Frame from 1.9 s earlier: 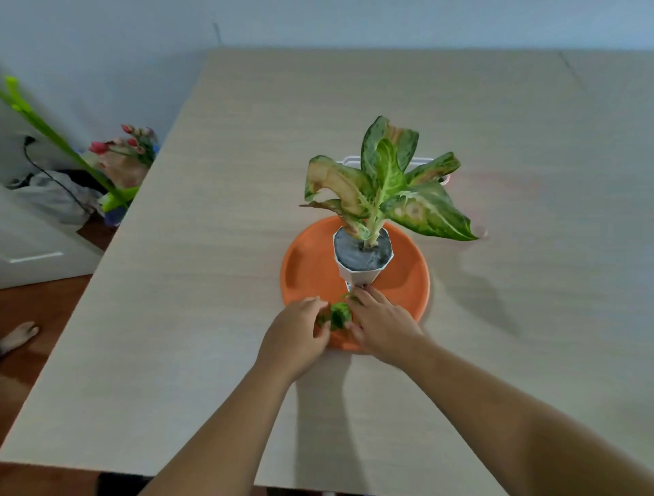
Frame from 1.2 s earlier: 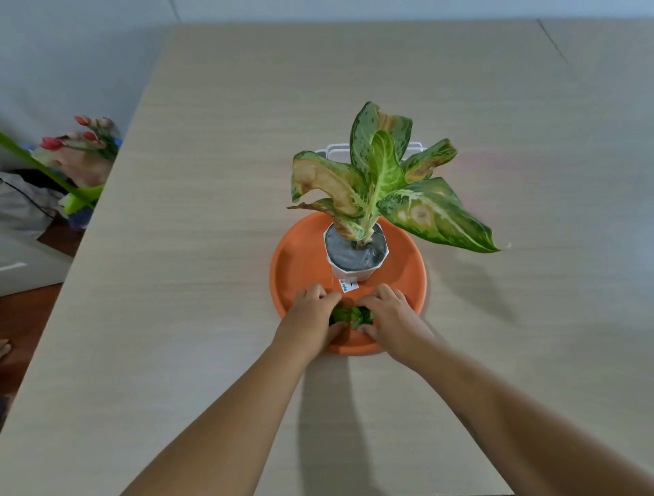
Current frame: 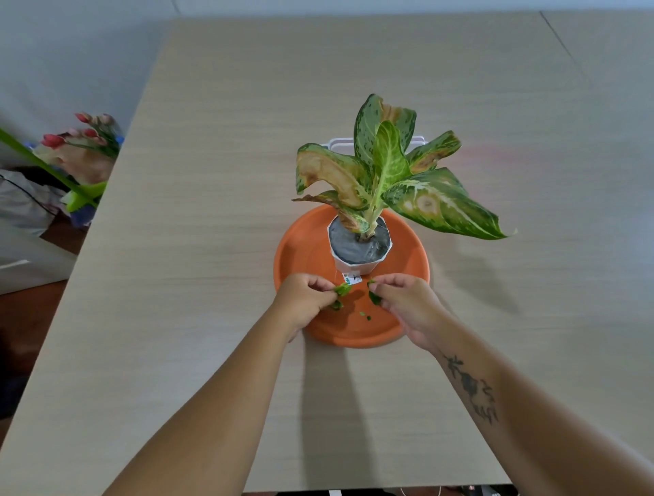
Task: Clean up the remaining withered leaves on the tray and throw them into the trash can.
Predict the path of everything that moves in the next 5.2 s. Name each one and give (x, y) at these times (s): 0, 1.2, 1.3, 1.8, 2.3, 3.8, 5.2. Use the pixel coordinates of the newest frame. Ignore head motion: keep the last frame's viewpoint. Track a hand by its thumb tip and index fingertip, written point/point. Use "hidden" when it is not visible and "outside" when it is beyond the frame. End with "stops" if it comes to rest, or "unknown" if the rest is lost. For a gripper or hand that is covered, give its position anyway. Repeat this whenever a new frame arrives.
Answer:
bunch of green leaf pieces: (340, 294) (260, 315) (230, 332) outside outside hidden hidden
bunch of green leaf pieces: (374, 292) (314, 309) (280, 326) outside outside hidden hidden
left hand: (337, 294)/(336, 291) (265, 317)/(263, 315) (236, 334)/(233, 331) outside outside outside (299, 324)/(291, 296)
right hand: (371, 285)/(370, 285) (314, 299)/(314, 298) (282, 314)/(283, 314) outside outside outside (351, 334)/(351, 305)

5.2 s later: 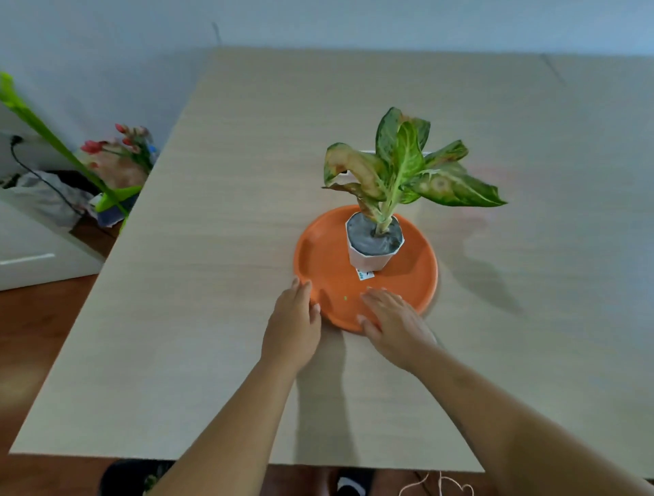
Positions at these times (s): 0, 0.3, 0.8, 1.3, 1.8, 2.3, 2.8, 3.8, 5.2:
left hand: (315, 305)/(308, 282) (312, 297)/(307, 278) (371, 326)/(363, 289) (359, 330)/(356, 331) (363, 336)/(367, 322) (327, 292)/(317, 271) (325, 293)/(318, 274) (326, 291)/(316, 273) (368, 313)/(368, 315)
right hand: (361, 317)/(363, 293) (344, 327)/(343, 296) (369, 324)/(372, 291) (379, 334)/(372, 315) (375, 335)/(371, 319) (378, 340)/(364, 319) (377, 341)/(362, 319) (379, 353)/(379, 315) (401, 335)/(398, 319)

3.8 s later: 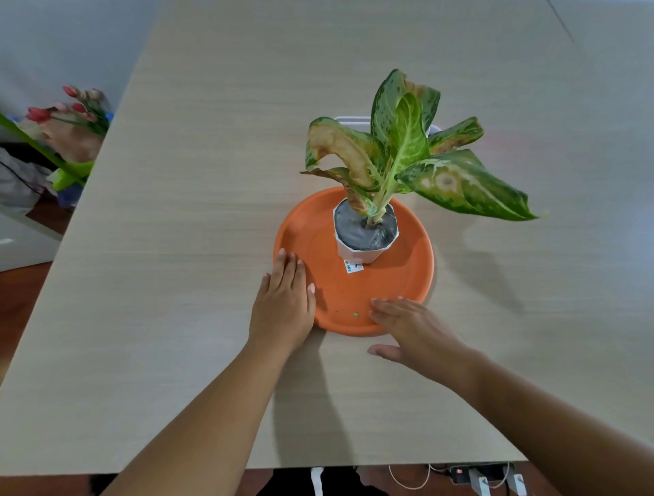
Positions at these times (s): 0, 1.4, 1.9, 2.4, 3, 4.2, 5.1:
left hand: (309, 282)/(298, 261) (356, 303)/(356, 305) (370, 303)/(368, 301) (329, 268)/(330, 267) (249, 305)/(255, 302) outside outside
right hand: (369, 348)/(368, 304) (392, 328)/(389, 310) (398, 310)/(397, 312) (405, 277)/(402, 279) (325, 303)/(322, 307) outside outside

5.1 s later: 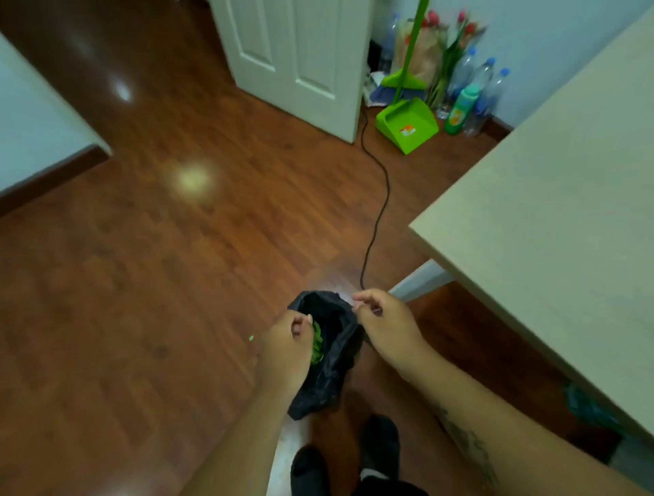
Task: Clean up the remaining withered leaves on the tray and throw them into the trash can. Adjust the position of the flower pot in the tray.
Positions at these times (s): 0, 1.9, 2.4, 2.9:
left hand: (308, 315)/(313, 330) outside outside outside

